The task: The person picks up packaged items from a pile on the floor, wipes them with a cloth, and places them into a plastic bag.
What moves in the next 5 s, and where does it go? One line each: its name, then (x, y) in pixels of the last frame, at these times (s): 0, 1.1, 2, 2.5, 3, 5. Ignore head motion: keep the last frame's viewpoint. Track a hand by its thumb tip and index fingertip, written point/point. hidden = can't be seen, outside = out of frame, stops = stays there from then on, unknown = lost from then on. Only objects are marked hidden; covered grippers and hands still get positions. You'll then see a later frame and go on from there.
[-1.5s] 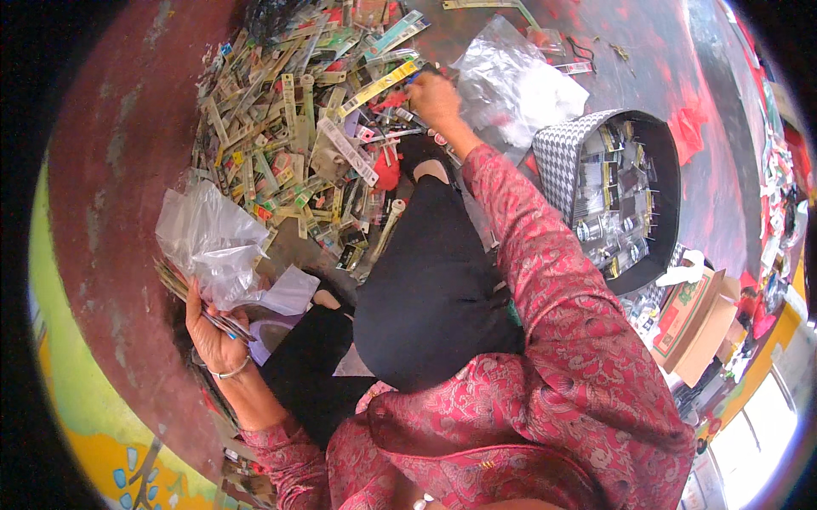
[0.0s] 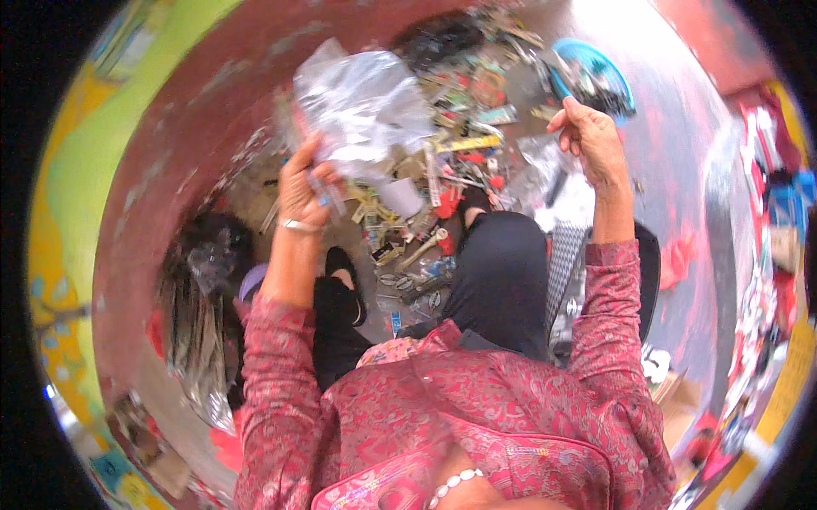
clear plastic bag: (361, 108) (375, 144) (336, 153) (355, 145) (359, 151) (352, 127)
bundle of slim packaged items: (313, 159) (318, 123) (284, 159) (280, 149) (259, 143) (268, 114)
left hand: (314, 137)/(320, 136) (357, 157)/(355, 154) (303, 153)/(306, 156) (309, 154)/(308, 152) (300, 147)/(302, 150) (282, 152)/(270, 147)
right hand: (563, 104)/(550, 123) (356, 95)/(377, 107) (369, 141)/(363, 88) (395, 82)/(402, 89) (411, 67)/(412, 65) (417, 83)/(431, 73)

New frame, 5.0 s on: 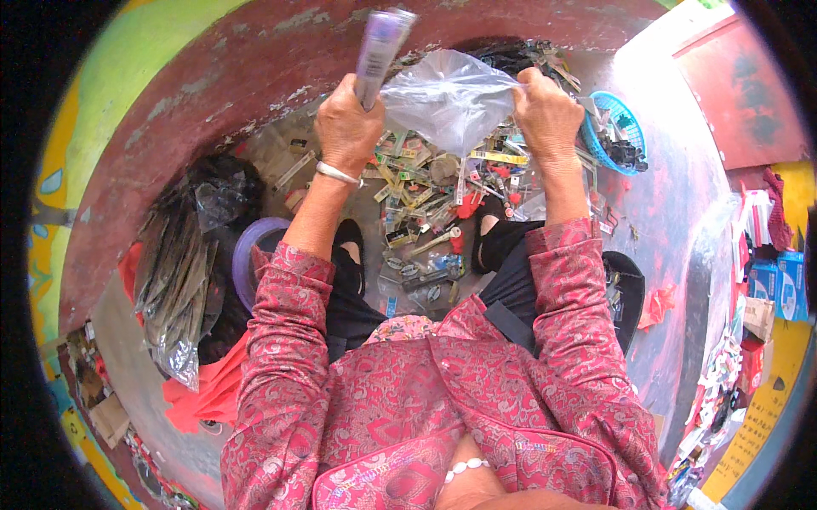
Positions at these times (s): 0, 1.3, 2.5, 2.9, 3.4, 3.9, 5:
clear plastic bag: (449, 99) (395, 125) (449, 137) (434, 103) (425, 105) (360, 122) (341, 143)
bundle of slim packaged items: (379, 57) (316, 79) (337, 54) (439, 165) (417, 167) (377, 140) (364, 150)
left hand: (376, 96)/(366, 87) (347, 84)/(344, 85) (366, 70)/(372, 99) (441, 159)/(453, 182) (426, 128)/(434, 139) (376, 108)/(377, 107) (331, 101)/(343, 109)
right hand: (512, 86)/(526, 83) (468, 108)/(447, 113) (494, 74)/(485, 90) (513, 58)/(494, 66) (434, 117)/(431, 117) (405, 148)/(411, 141) (403, 172)/(397, 167)

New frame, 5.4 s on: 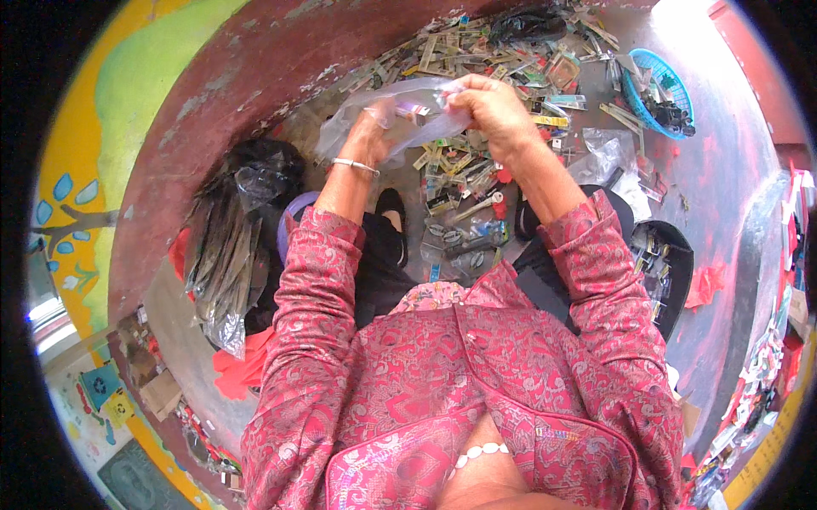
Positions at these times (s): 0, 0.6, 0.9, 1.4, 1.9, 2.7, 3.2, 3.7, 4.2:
clear plastic bag: (393, 115) (421, 112) (470, 81) (600, 182) (583, 238) hidden hidden hidden hidden
bundle of slim packaged items: (411, 111) (403, 111) (460, 93) (602, 192) (579, 247) hidden hidden hidden hidden
left hand: (400, 98)/(411, 97) (372, 97)/(360, 100) (405, 45)/(403, 62) (603, 123)/(599, 127) (634, 138)/(631, 149) (387, 74)/(398, 65) (364, 70)/(367, 60) (332, 93)/(334, 84) (339, 90)/(343, 81)
right hand: (453, 92)/(448, 91) (493, 83)/(488, 78) (549, 68)/(541, 59) (611, 232)/(607, 227) (579, 270)/(580, 264) (619, 207)/(620, 211) (582, 88)/(581, 90) (457, 196)/(454, 192) (469, 175)/(463, 169)

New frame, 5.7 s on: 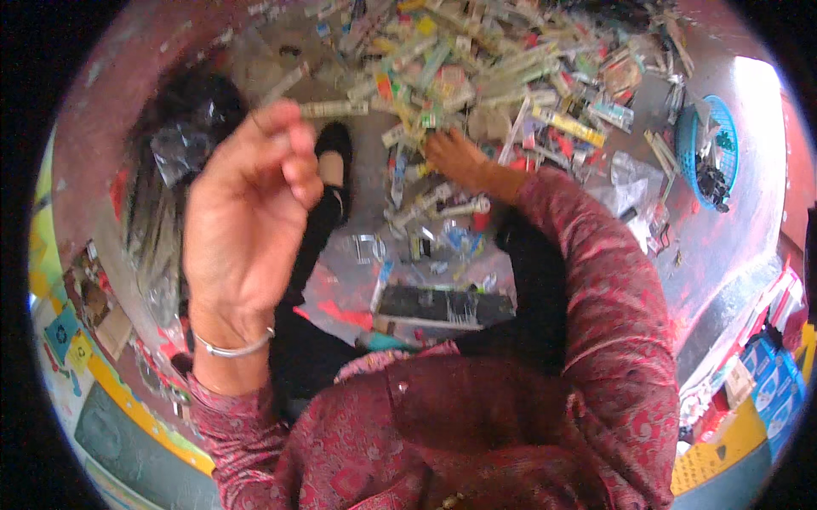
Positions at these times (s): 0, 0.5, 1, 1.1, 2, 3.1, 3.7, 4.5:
left hand: (272, 141)/(290, 110) (281, 143)/(294, 114) (311, 115)/(321, 92) (323, 122)/(334, 102) (503, 236)/(552, 118) (576, 266)/(620, 171) (557, 176)/(582, 118) (589, 196)/(614, 117)
right hand: (444, 162)/(436, 150) (471, 103)/(470, 96) (534, 48)/(536, 37) (535, 58)/(540, 55) (451, 170)/(455, 166) (608, 153)/(588, 121) (662, 215)/(648, 180) (748, 366)/(754, 329)

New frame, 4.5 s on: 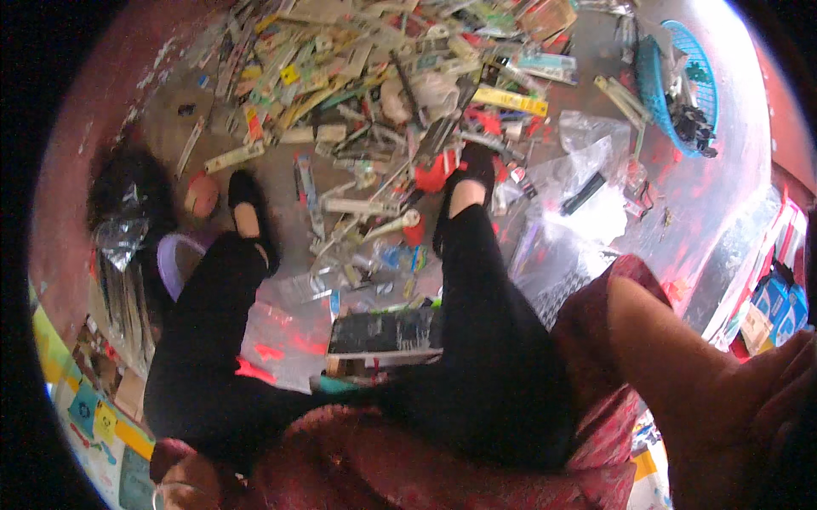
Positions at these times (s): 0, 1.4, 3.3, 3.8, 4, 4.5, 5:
crumpled white cloth: (419, 97) (419, 97) (419, 97) (419, 97) (419, 97) (347, 152) (246, 260)
left hand: (240, 358)/(240, 149) (229, 365)/(196, 123) unknown
right hand: outside/(739, 483) (703, 465)/(704, 423) unknown

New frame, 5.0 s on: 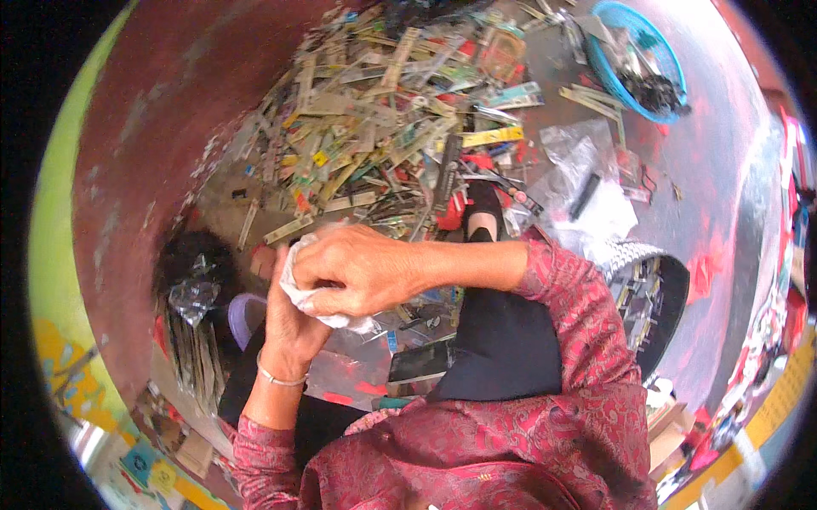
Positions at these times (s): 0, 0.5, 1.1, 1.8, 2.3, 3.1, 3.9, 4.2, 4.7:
crumpled white cloth: (310, 287) (304, 288) (346, 52) (407, 147) (367, 80) (450, 60) (467, 142) (469, 144) (475, 117)
left hand: (285, 247)/(321, 237) (300, 276)/(324, 246) (286, 311)/(314, 301) (293, 336)/(318, 333) (299, 328)/(322, 328) (298, 315)/(319, 309) (319, 289)/(332, 282) (323, 291)/(337, 287) (331, 296)/(347, 292)
right hand: (317, 307)/(319, 289) (298, 321)/(267, 258) (332, 66)/(346, 53) (405, 141)/(380, 135) (372, 87)/(371, 77) (450, 66)/(445, 58) (459, 147)/(473, 128) (472, 155)/(477, 149) (423, 128)/(420, 125)

